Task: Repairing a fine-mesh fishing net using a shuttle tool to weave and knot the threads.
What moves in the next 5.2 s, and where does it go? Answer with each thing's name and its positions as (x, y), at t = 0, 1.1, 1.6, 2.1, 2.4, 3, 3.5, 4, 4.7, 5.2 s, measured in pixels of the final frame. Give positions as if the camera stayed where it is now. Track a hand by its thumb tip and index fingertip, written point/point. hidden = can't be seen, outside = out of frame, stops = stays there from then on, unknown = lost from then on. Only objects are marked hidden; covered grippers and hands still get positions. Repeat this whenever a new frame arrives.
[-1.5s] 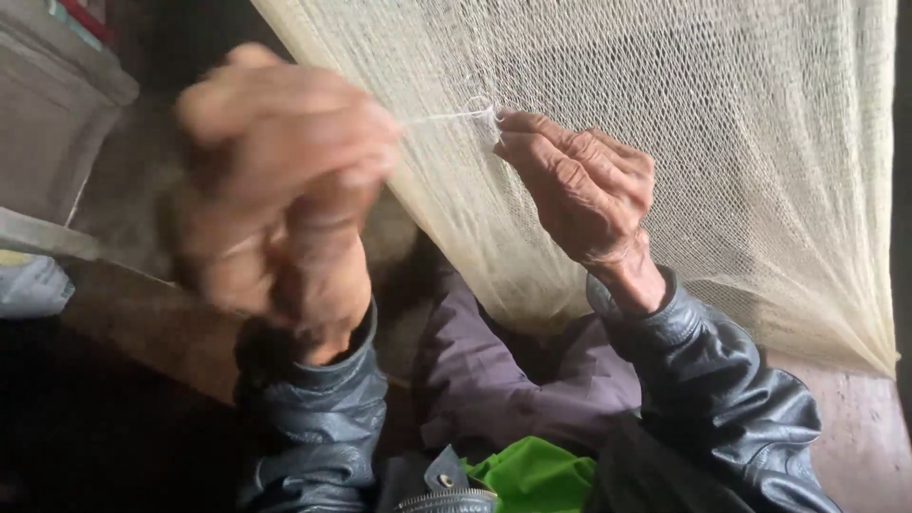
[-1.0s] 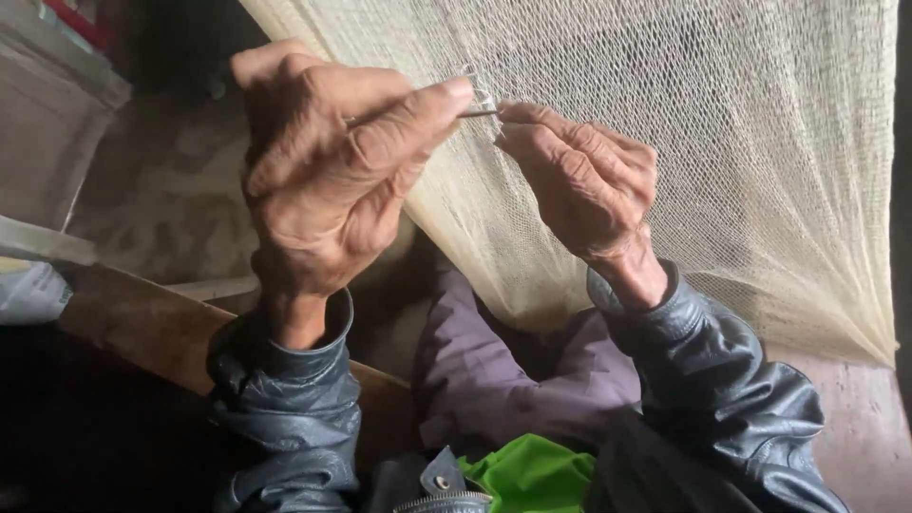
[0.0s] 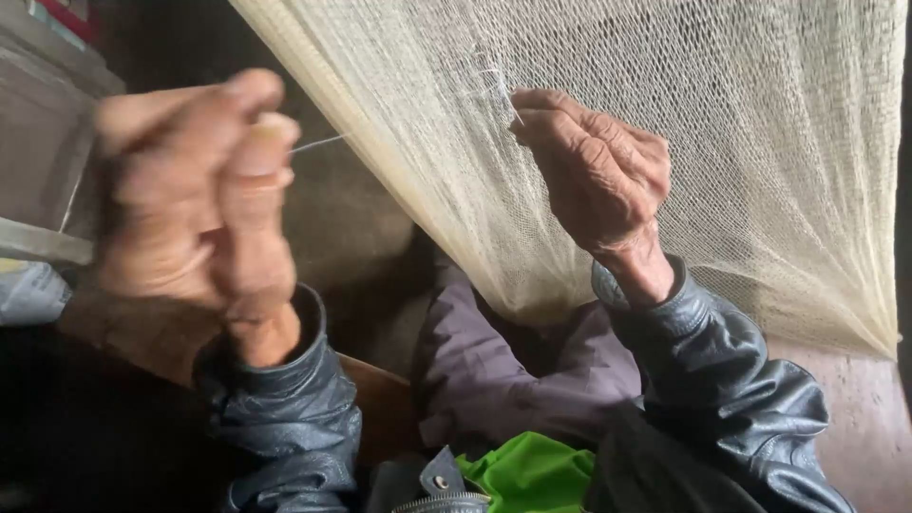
cream fine-mesh fishing net: (627, 97) (637, 102) (643, 101) (648, 101) (648, 100) (651, 107) (653, 105) (652, 107) (635, 99) (627, 103)
netting shuttle wound with white thread: hidden (361, 78) (364, 73) (368, 75) (352, 86) (395, 124) (411, 159) (458, 205) (428, 282) (277, 319)
left hand: (265, 126)/(239, 104) (498, 66)/(506, 80) (456, 70)/(489, 99) (481, 90)/(492, 121) (481, 109)/(502, 122) (506, 114)/(494, 143) (481, 165)/(532, 172) (539, 210)/(552, 216) (396, 340)/(403, 353) (189, 383)/(269, 343)
right hand: (520, 129)/(531, 120) (519, 136)/(536, 129) (522, 142)/(545, 128) (530, 140)/(551, 125) (532, 140)/(552, 124) (540, 147)/(556, 131) (538, 137)/(552, 124) (539, 142)/(540, 129) (522, 144)/(539, 135) (528, 143)/(519, 134)

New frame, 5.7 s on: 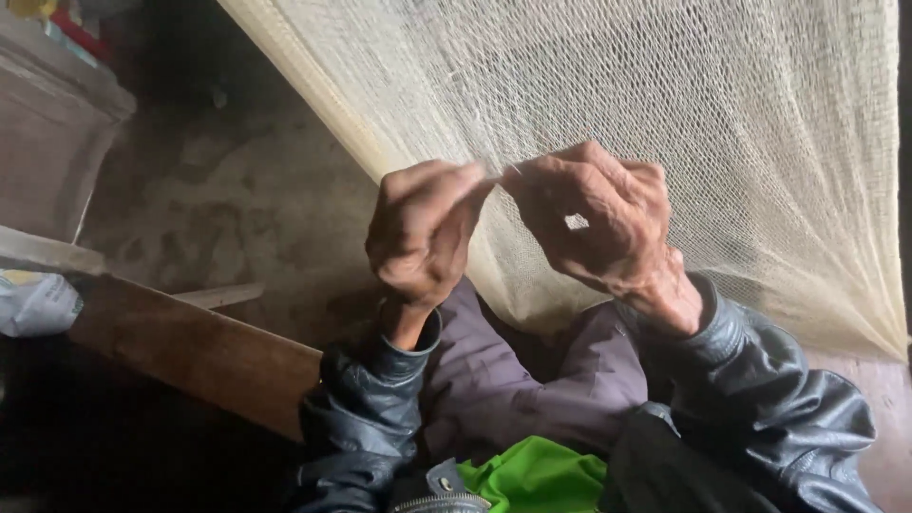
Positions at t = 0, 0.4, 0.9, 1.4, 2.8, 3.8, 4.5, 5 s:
cream fine-mesh fishing net: (613, 111) (616, 110) (611, 97) (610, 105) (628, 107) (630, 104) (646, 98) (649, 100)
netting shuttle wound with white thread: (387, 280) (444, 255) (384, 234) (384, 238) (369, 243) (388, 242) (377, 259) (166, 348)
left hand: (483, 184)/(466, 175) (476, 175)/(484, 168) (445, 198)/(450, 196) (452, 204)/(455, 206) (425, 215)/(435, 218) (447, 218)/(452, 221) (431, 229)/(443, 208) (247, 280)/(240, 280)
right hand: (519, 174)/(518, 176) (512, 185)/(508, 194) (494, 165)/(500, 135) (470, 154)/(464, 157) (481, 164)/(496, 153) (485, 171)/(500, 164) (513, 140)/(522, 147) (511, 141)/(520, 157)

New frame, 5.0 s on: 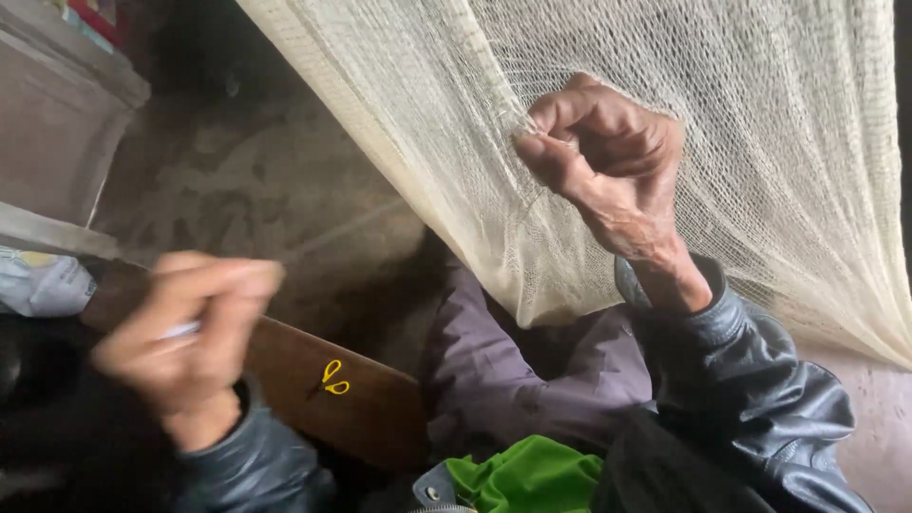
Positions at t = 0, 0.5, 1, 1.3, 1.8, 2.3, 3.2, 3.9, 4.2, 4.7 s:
cream fine-mesh fishing net: (670, 97) (646, 109) (607, 85) (594, 92) (563, 143) (568, 137) (546, 139) (533, 142) (543, 130) (525, 143)
netting shuttle wound with white thread: (178, 332) (5, 429) (285, 292) (295, 271) (309, 240) (296, 260) (272, 278) (261, 294) stops
left hand: (258, 267)/(251, 268) (67, 313)/(75, 325) (267, 241)/(287, 241) (458, 158)/(455, 151) (334, 203)/(333, 216) (317, 220)/(323, 232) (294, 234)/(301, 246) (283, 255)/(290, 260) (288, 258)/(296, 259) (293, 261)/(297, 267)
right hand: (526, 135)/(535, 152) (523, 156)/(515, 140) (495, 145)/(507, 133) (488, 152)/(493, 130) (556, 86)/(585, 16) (658, 65)/outside (682, 103)/(760, 61) (629, 173)/(675, 119) (532, 193)/(540, 183) (503, 134)/(509, 117)

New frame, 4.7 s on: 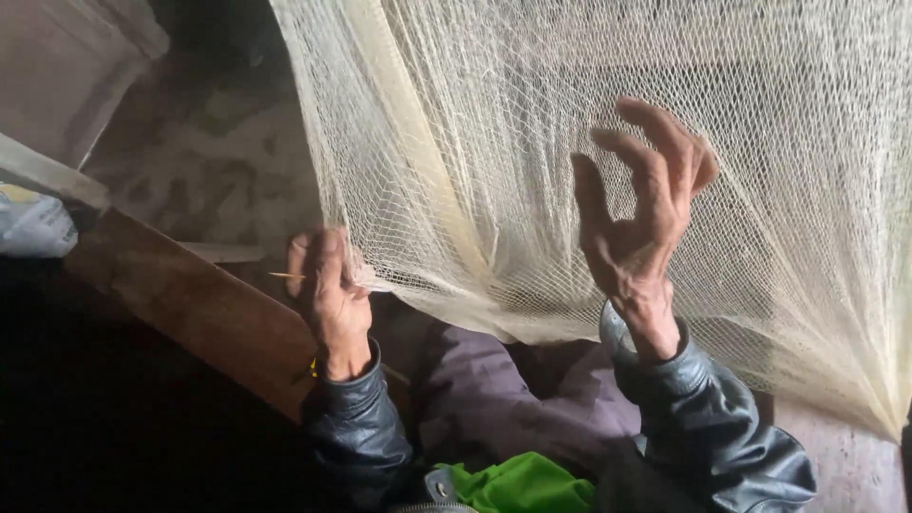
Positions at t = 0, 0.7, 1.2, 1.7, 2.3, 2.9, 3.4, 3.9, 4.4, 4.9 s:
cream fine-mesh fishing net: (598, 164) (606, 162) (597, 165) (590, 171) (587, 167) (584, 165) (577, 171) (582, 159) (584, 165) (578, 169)
netting shuttle wound with white thread: (299, 276) (303, 272) (296, 283) (289, 305) (285, 317) stops
left hand: (332, 243)/(334, 250) (326, 231)/(328, 237) (317, 244)/(320, 252) (321, 264)/(323, 273) (323, 284)/(322, 290) (329, 284)/(337, 294) (330, 290)/(327, 294) (319, 292)/(327, 285) (319, 290)/(331, 293) (321, 288)/(332, 284)
right hand: (577, 150)/(591, 135) (610, 187)/(621, 180) (595, 216)/(604, 206) (580, 232)/(589, 220) (523, 226)/(554, 187) (516, 204)/(516, 199) (548, 186)/(576, 145) (590, 165)/(630, 127) (607, 170)/(661, 128) (594, 189)/(604, 172)

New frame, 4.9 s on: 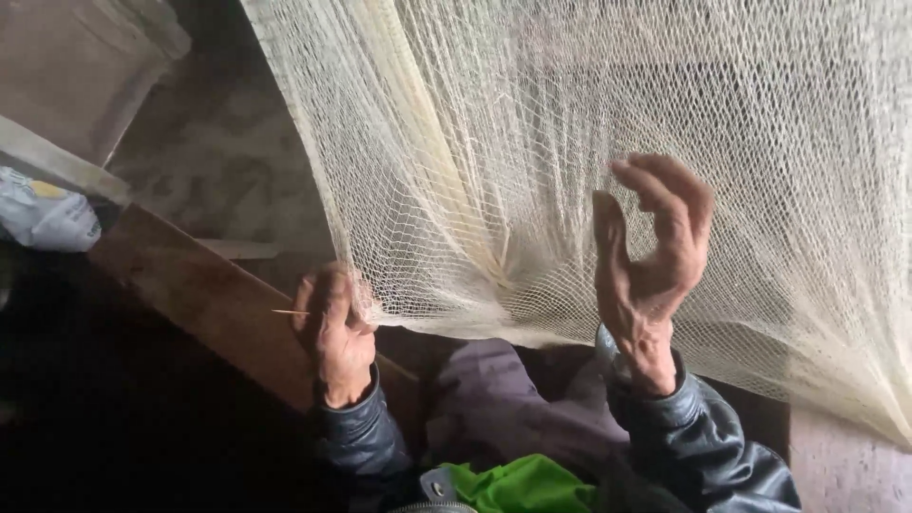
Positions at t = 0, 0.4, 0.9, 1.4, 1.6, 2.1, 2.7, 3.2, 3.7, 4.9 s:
cream fine-mesh fishing net: (591, 168) (594, 170) (602, 167) (606, 171) (612, 171) (611, 170) (667, 180) (713, 170) (771, 163) (714, 148)
netting shuttle wound with white thread: (302, 313) (306, 309) (308, 314) (318, 317) (322, 323) (319, 320) (293, 228) (458, 135) (502, 65) hidden
left hand: (334, 284)/(344, 281) (335, 277)/(343, 282) (336, 281)/(343, 287) (356, 289)/(366, 292) (363, 292)/(370, 292) (359, 290)/(359, 294) (262, 211)/(313, 189) (467, 139)/(485, 103) (519, 60)/(529, 44) (492, 35)/(479, 31)
right hand: (607, 189)/(618, 171) (575, 233)/(582, 215) (551, 221)/(560, 195) (493, 219)/(513, 172) (510, 188)/(507, 171) (501, 174)/(494, 174) (513, 174)/(506, 183) (582, 164)/(591, 167) (646, 120)/(718, 56) (573, 126)/(618, 84)

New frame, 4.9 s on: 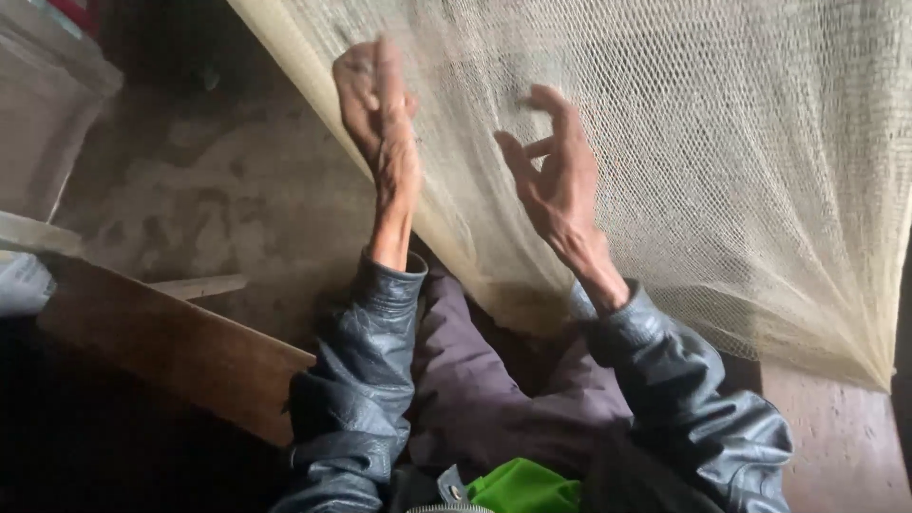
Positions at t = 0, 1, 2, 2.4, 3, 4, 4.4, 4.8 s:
cream fine-mesh fishing net: (634, 143) (589, 163) (563, 169) (588, 165) (594, 172) (593, 173) stops
netting shuttle wound with white thread: hidden hidden hidden hidden (257, 104) (272, 102) (286, 101) (290, 105)
left hand: (386, 58)/(380, 51) (344, 136)/(356, 158) (327, 231)/(310, 276) (272, 201)/(307, 202) (333, 91)/(362, 114) (344, 76)/(341, 107) (314, 74)/(358, 109) (322, 78)/(361, 110)
right hand: (497, 134)/(533, 86) (498, 203)/(499, 197) (434, 287)/(443, 287) (434, 304)/(440, 299) (442, 301)/(463, 284) (442, 299)/(462, 281) (443, 299)/(470, 282) (441, 298)/(462, 278)

